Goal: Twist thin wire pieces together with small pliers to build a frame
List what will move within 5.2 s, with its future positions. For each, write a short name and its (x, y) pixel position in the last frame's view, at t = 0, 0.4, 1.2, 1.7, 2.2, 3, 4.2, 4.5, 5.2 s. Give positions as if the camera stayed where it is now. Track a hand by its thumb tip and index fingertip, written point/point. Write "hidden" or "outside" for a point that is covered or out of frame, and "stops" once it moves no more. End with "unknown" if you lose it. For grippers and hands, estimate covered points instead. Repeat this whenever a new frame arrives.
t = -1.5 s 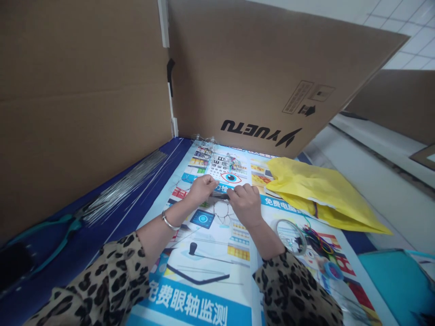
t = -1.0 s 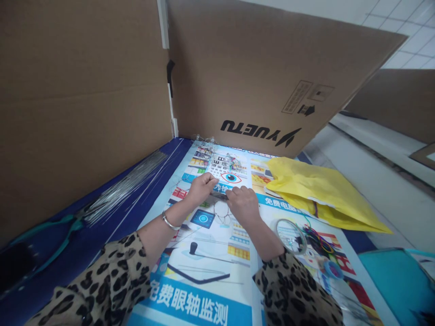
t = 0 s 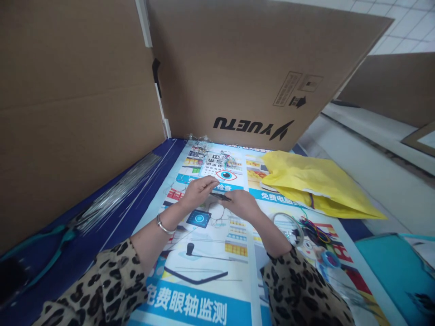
small metal pliers: (224, 197) (226, 198) (230, 190) (229, 191) (232, 194) stops
thin silver wire frame: (215, 208) (216, 210) (217, 204) (216, 203) (218, 204) (217, 205) (217, 199) stops
left hand: (217, 184)/(219, 186) (219, 187)/(222, 187) (211, 178)/(211, 182) (215, 183)/(216, 186) (216, 182)/(218, 186) (215, 192)/(212, 195) (218, 186)/(216, 185) (217, 187)/(216, 189) (217, 188)/(214, 190)
right hand: (219, 201)/(226, 205) (222, 204)/(226, 211) (225, 192)/(230, 196) (226, 194)/(230, 198) (230, 195)/(234, 199) (232, 199)/(236, 202) (231, 195)/(235, 198) stops

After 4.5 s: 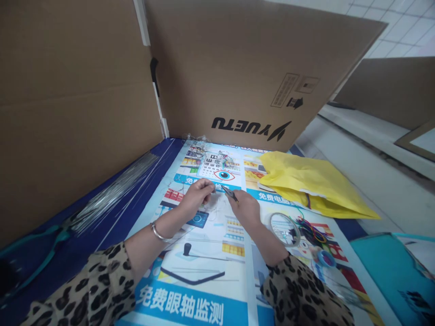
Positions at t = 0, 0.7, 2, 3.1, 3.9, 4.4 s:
left hand: (215, 187)/(214, 189) (215, 188)/(212, 190) (216, 190)/(213, 193) (217, 195)/(215, 193) (217, 194)/(215, 198) (218, 195)/(216, 198)

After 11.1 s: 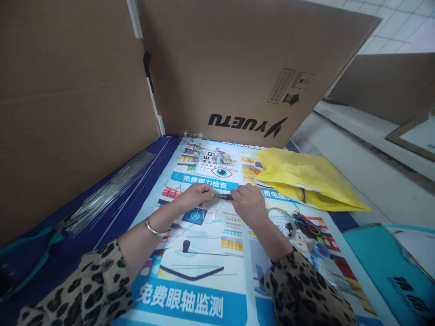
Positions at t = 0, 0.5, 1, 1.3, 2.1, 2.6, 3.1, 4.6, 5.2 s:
left hand: (214, 195)/(214, 197) (214, 195)/(214, 197) (213, 196)/(214, 198) (213, 196)/(214, 198) (212, 200)/(207, 204) (212, 200)/(210, 203) stops
right hand: (235, 196)/(235, 197) (234, 199)/(234, 199) (233, 202)/(233, 202) (232, 202)/(234, 202) (231, 203)/(232, 203) (231, 198)/(231, 198) (232, 201)/(231, 200) stops

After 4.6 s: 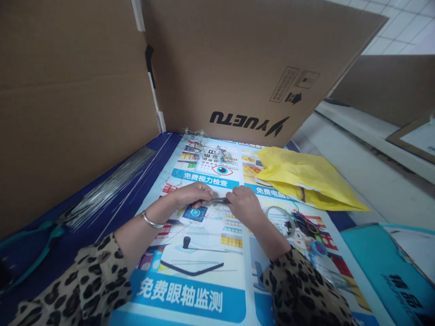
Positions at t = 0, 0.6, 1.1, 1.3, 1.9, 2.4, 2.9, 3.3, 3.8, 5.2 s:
small metal pliers: (224, 201) (223, 200) (223, 199) (223, 199) (224, 199) (224, 198) (225, 195) (226, 192) (236, 189) (234, 186)
thin silver wire frame: (211, 207) (210, 207) (210, 207) (210, 206) (211, 205) (211, 204) (210, 199) (212, 196) (214, 198) (218, 198)
left hand: (212, 199)/(212, 201) (212, 199)/(212, 202) (212, 199)/(212, 200) (213, 197)/(212, 199) (215, 196)/(210, 199) (213, 196)/(210, 199) (213, 189)/(209, 194) (212, 186)/(209, 189) (212, 189)/(212, 190) (217, 193)/(215, 194)
right hand: (231, 202)/(231, 201) (230, 200)/(229, 200) (231, 201)/(229, 200) (231, 201)/(230, 200) (232, 200)/(230, 199) (232, 201)/(230, 199) (228, 198)/(229, 196) (230, 196)/(231, 194) (233, 191)/(234, 192) (227, 191)/(231, 194)

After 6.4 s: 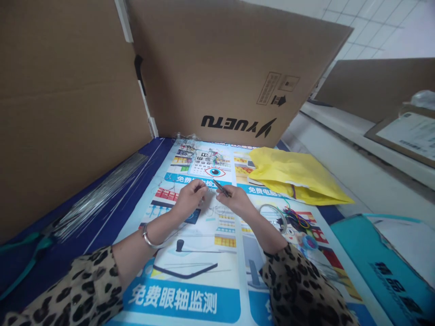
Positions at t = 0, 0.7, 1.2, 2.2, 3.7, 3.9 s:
thin silver wire frame: (211, 199) (212, 203) (215, 207) (213, 208) stops
left hand: (207, 188)/(205, 192) (211, 192)/(208, 198) (210, 192)/(204, 201) (210, 192)/(207, 200) (211, 197)/(211, 195) (210, 197)/(209, 195)

